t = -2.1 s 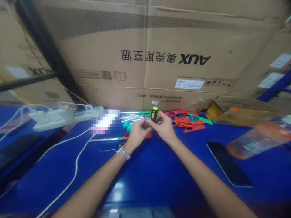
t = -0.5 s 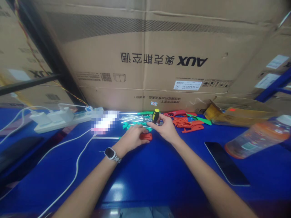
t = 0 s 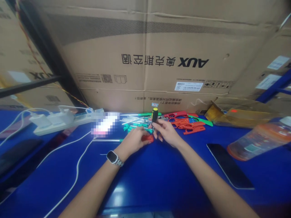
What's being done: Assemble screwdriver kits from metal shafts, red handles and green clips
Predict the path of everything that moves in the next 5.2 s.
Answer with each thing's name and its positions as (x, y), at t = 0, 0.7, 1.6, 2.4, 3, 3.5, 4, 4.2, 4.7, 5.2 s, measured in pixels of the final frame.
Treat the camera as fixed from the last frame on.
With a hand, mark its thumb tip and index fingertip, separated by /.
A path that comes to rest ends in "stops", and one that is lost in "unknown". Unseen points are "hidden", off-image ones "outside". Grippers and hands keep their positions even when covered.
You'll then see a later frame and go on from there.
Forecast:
black and yellow screwdriver: (155, 117) (158, 121) (152, 123) (155, 119) (161, 141) (162, 144) stops
assembled red handle with green collar and shaft: (146, 139) (146, 140) (146, 139) (147, 138) (144, 140) (155, 132) (152, 111) (150, 111) (152, 111) (152, 111)
left hand: (151, 141)/(150, 139) (151, 142)/(150, 138) (151, 141)/(150, 138) (151, 141)/(150, 138) (142, 144)/(142, 138) (154, 135)/(154, 132) (139, 112)/(144, 111) (138, 112)/(141, 113) (143, 119)/(143, 118) (162, 130)/(163, 128)
right hand: (151, 123)/(149, 122) (152, 125)/(151, 125) (146, 128)/(154, 127) (146, 124)/(158, 127) (160, 142)/(165, 147) (162, 137)/(157, 124) (161, 113)/(156, 110) (158, 113)/(153, 110) (162, 120)/(158, 117) (179, 135)/(172, 134)

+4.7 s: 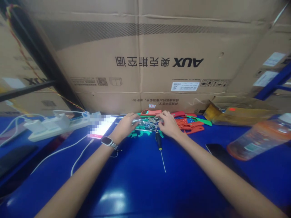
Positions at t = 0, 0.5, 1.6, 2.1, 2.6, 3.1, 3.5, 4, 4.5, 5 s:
red handle shell: (182, 125) (182, 125) (165, 129) (141, 144) (128, 144) (128, 144) (128, 144) (144, 143) (146, 141) (139, 143)
red handle shell: hidden (179, 122) (179, 122) (179, 122) (179, 122) (179, 119) (167, 123) (158, 125) (164, 137) (159, 132)
left hand: (140, 121)/(141, 120) (159, 131)/(160, 130) (150, 129)/(158, 120) (137, 151)/(138, 137) (168, 125)/(168, 121) (171, 117)/(170, 118) (156, 124)/(158, 124) (141, 143)/(138, 138) (147, 144)/(146, 140) (137, 122)/(137, 121)
right hand: (160, 121)/(156, 118) (177, 136)/(171, 135) (167, 133)/(164, 121) (148, 145)/(145, 138) (180, 132)/(177, 129) (181, 126)/(179, 125) (172, 125)/(169, 117) (169, 131)/(165, 123) (166, 144)/(167, 132) (152, 122)/(154, 123)

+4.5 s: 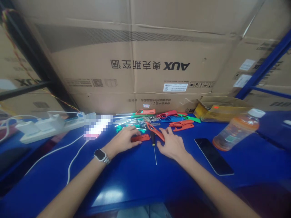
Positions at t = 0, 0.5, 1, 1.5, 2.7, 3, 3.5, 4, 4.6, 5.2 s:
red handle shell: (140, 138) (129, 138) stops
metal shaft with wire: hidden (136, 116) (135, 109) (136, 111) (132, 105) (129, 115) (130, 122) (130, 123) (127, 122) (129, 123)
left hand: (141, 141)/(140, 137) (131, 122)/(132, 121) (127, 113)/(128, 113) (129, 115)/(130, 115) (124, 114)/(127, 112) (125, 118)/(130, 115) (130, 125)/(135, 125) (130, 119)/(127, 127) (129, 119)/(125, 127) (130, 123)/(128, 128)
right hand: (159, 141)/(160, 129) (146, 121)/(148, 122) (143, 114)/(145, 114) (143, 120)/(142, 121) (140, 105)/(138, 94) (136, 116)/(133, 105) (135, 124)/(130, 118) (137, 132)/(135, 122) (141, 130)/(138, 128) (139, 136)/(136, 128)

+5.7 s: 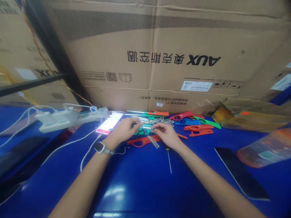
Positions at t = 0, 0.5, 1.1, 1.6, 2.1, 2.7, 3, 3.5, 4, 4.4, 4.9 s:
metal shaft with wire: (140, 123) (141, 122) (141, 121) (143, 126) (145, 128) stops
small clear plastic tank: (154, 142) (152, 144) (151, 143) (152, 144) (153, 145) (154, 147) (154, 147) (154, 146) (154, 147) stops
left hand: (143, 123)/(139, 129) (142, 121)/(138, 130) (141, 121)/(138, 128) (144, 127)/(143, 128) (145, 129)/(147, 128) (143, 129)/(145, 119) (145, 129)/(148, 123) (148, 128)/(146, 127) (147, 124)/(145, 133) (147, 124)/(146, 131) (144, 123)/(147, 128)
right hand: (152, 130)/(151, 129) (156, 125)/(158, 121) (155, 127)/(155, 124) (154, 133)/(154, 126) (150, 129)/(154, 132) (154, 125)/(156, 128) (152, 124)/(153, 126) (155, 126)/(156, 130) (155, 128)/(159, 135) stops

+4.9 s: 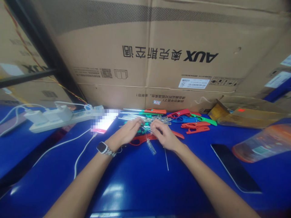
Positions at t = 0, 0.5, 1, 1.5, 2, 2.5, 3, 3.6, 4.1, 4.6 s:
red handle shell: (142, 139) (142, 139) (142, 139) (142, 139) (142, 139) (142, 139) (142, 139) (137, 141) (133, 142) (132, 142)
metal shaft with wire: (142, 125) (143, 127) (140, 127) (139, 126) (140, 124) (137, 120) (133, 130) (131, 133) (132, 135) hidden
small clear plastic tank: (151, 148) (152, 149) (153, 153) (151, 153) (147, 146) (151, 136) (151, 135) (150, 138) hidden hidden
left hand: (141, 121)/(144, 126) (147, 125)/(147, 129) (145, 127)/(143, 131) (146, 125)/(145, 129) (144, 124)/(143, 129) (141, 120)/(139, 126) (139, 132)/(134, 138) (136, 134)/(134, 140) (135, 137)/(137, 137) (132, 130)/(135, 132)
right hand: (151, 128)/(155, 135) (147, 129)/(151, 135) (146, 124)/(148, 129) (148, 120)/(148, 124) (152, 120)/(152, 122) (144, 137)/(146, 138) (151, 132)/(147, 129) (146, 138)/(146, 140) (145, 141)/(140, 141) (149, 139)/(141, 137)

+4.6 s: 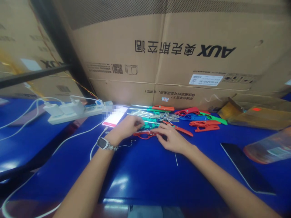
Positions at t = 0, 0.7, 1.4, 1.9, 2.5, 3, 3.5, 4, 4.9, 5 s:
red handle shell: (147, 135) (147, 135) (147, 135) (147, 135) (147, 135) (147, 135) (147, 133) (154, 134) stops
metal shaft with wire: hidden hidden (136, 133) (128, 132) (126, 128) (131, 122) (133, 127) (138, 128) (130, 125) (131, 125)
green plastic clip: hidden (146, 124) (150, 124) (136, 122) (129, 114) (132, 116) (139, 128) (145, 129) (147, 130) (147, 130)
left hand: (142, 125)/(144, 127) (143, 124)/(144, 126) (153, 127)/(149, 124) (138, 121)/(134, 119) (132, 109)/(127, 111) (135, 114)/(130, 116) (141, 126)/(137, 127) (144, 131)/(142, 128) (146, 130)/(146, 133) (146, 130)/(146, 132)
right hand: (158, 134)/(150, 132) (157, 127)/(154, 127) (150, 124)/(149, 127) (134, 135)/(137, 130) (134, 128)/(136, 129) (137, 123)/(139, 126) (151, 128)/(152, 130) (154, 134)/(154, 133) stops

